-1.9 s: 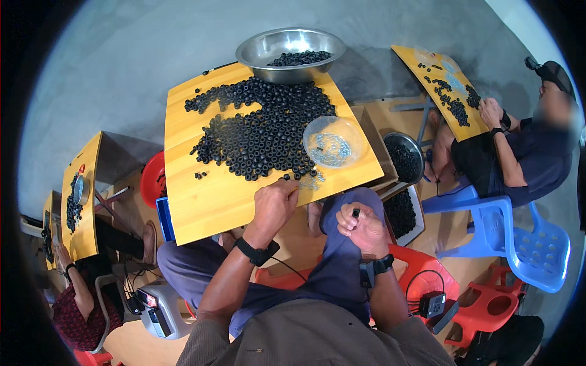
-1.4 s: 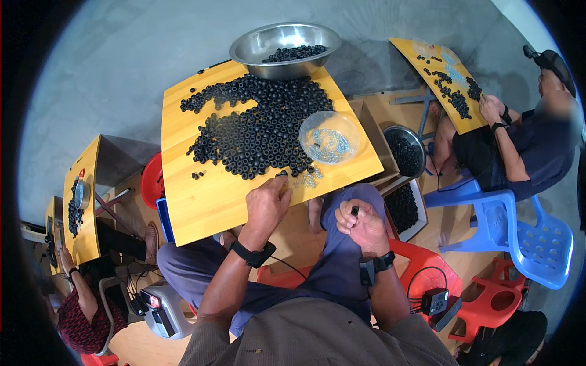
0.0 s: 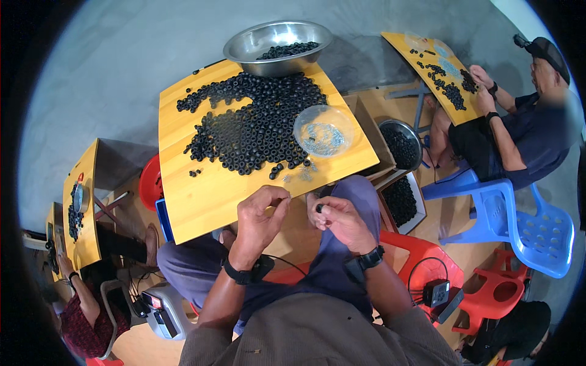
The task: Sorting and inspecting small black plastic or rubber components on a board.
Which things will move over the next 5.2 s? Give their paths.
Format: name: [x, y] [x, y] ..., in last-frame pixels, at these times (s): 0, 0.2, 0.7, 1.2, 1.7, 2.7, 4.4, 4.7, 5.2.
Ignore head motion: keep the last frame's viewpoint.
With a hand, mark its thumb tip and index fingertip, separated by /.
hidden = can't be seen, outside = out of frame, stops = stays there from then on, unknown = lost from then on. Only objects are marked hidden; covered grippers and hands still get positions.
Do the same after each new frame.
black ring-shaped component: [320, 209] [300, 215] [283, 224] [282, 227] [291, 224] [282, 227] [275, 247] stops
small black insert: [199, 171] [199, 171] [199, 171] [199, 171] [199, 171] [259, 228] [265, 251] stops
tiny metal piece: [289, 199] [288, 214] [278, 227] hidden hidden hidden hidden hidden hidden
left hand: [285, 202]/[284, 198] [282, 218]/[282, 214] [275, 232]/[275, 226] [272, 237]/[272, 224] [257, 226]/[255, 217] [260, 233]/[260, 222] [269, 256]/[269, 243] stops
right hand: [322, 211]/[313, 212] [306, 216]/[296, 216] [288, 225]/[278, 225] [289, 225]/[278, 230] [297, 225]/[287, 230] [287, 228]/[273, 231] [283, 243]/[269, 248] stops

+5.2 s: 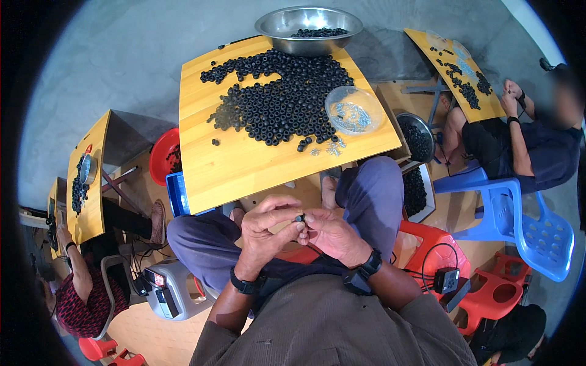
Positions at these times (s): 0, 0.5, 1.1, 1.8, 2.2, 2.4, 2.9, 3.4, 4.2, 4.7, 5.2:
black ring-shaped component: [301, 218] [304, 220] [301, 220] [308, 220] [307, 224] [303, 225] [305, 221] [317, 221] [423, 130] hidden hidden
left hand: [300, 228]/[300, 213] [304, 229]/[303, 217] [299, 226]/[298, 215] [309, 230]/[309, 213] [315, 234]/[311, 213] [320, 229]/[310, 217] [317, 217]/[316, 210] [333, 217]/[332, 209] [233, 179]/[230, 174] [222, 148]/[215, 141] [228, 137]/[224, 126]
right hand: [310, 216]/[297, 221] [312, 217]/[302, 223] [310, 216]/[297, 223] [314, 218]/[300, 224] [317, 224]/[303, 229] [313, 228]/[299, 228] [307, 227]/[297, 225] [321, 226]/[311, 221] [412, 132]/[415, 127] [392, 159]/[390, 153] [390, 158]/[387, 156]

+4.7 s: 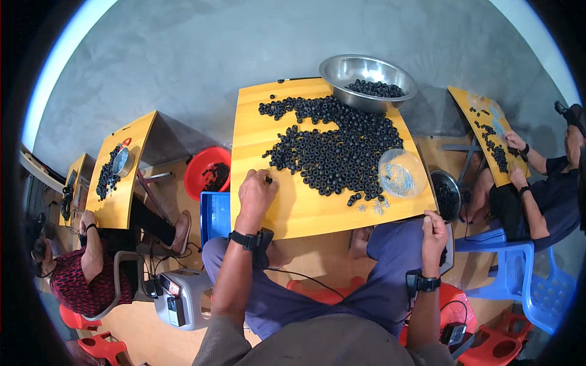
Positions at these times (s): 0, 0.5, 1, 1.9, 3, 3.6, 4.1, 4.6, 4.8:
black ring-shaped component: hidden hidden hidden hidden [344, 258] [416, 238] stops
left hand: [272, 186]/[266, 177] [279, 176]/[277, 164] [279, 191]/[281, 181] [255, 165]/[253, 160] [341, 264]/[347, 253] [355, 212]/[351, 206] [360, 214]/[359, 210] [360, 212]/[357, 205] [358, 210]/[355, 205]
right hand: [426, 221]/[425, 215] [424, 220]/[421, 217] [426, 220]/[423, 218] [423, 219]/[420, 217] [348, 257]/[340, 259] [422, 240]/[412, 243] stops

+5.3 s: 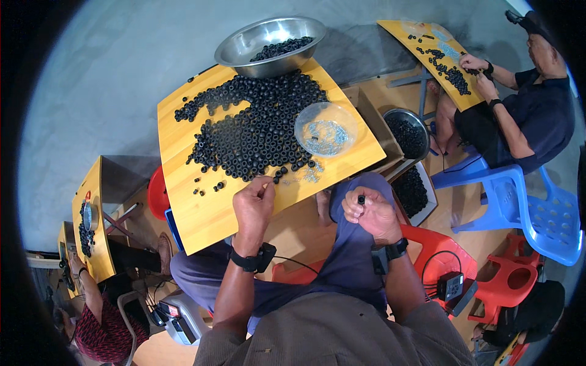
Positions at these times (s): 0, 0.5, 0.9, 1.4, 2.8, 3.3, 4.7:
black ring-shaped component: [361, 199] [360, 200] [327, 211] hidden [313, 226] [303, 229] [277, 255]
small black insert: [216, 188] [216, 188] [216, 188] [216, 188] [216, 188] [223, 197] [266, 258]
left hand: [270, 186]/[269, 182] [294, 185]/[294, 181] [311, 220]/[311, 214] [307, 237]/[309, 229] [214, 198]/[208, 191] [225, 205]/[223, 198] [268, 263]/[267, 253]
right hand: [368, 202]/[356, 207] [368, 202]/[358, 209] [332, 213]/[322, 212] [313, 228]/[304, 230] [319, 229]/[307, 233] [310, 230]/[298, 233] [282, 256]/[272, 258]

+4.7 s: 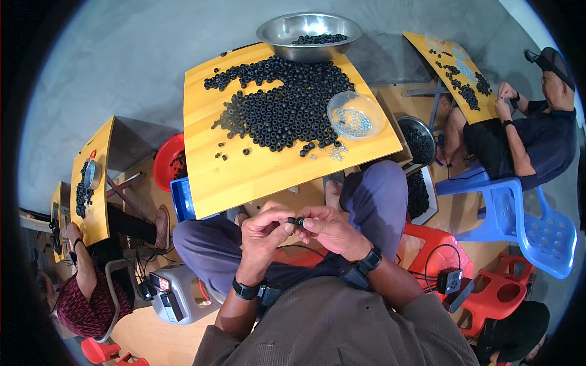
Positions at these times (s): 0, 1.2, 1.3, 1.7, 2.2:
left hand: [290, 228]/[292, 217] [302, 229]/[307, 216] [302, 229]/[307, 214] [300, 224]/[303, 215] [311, 213]/[308, 222]

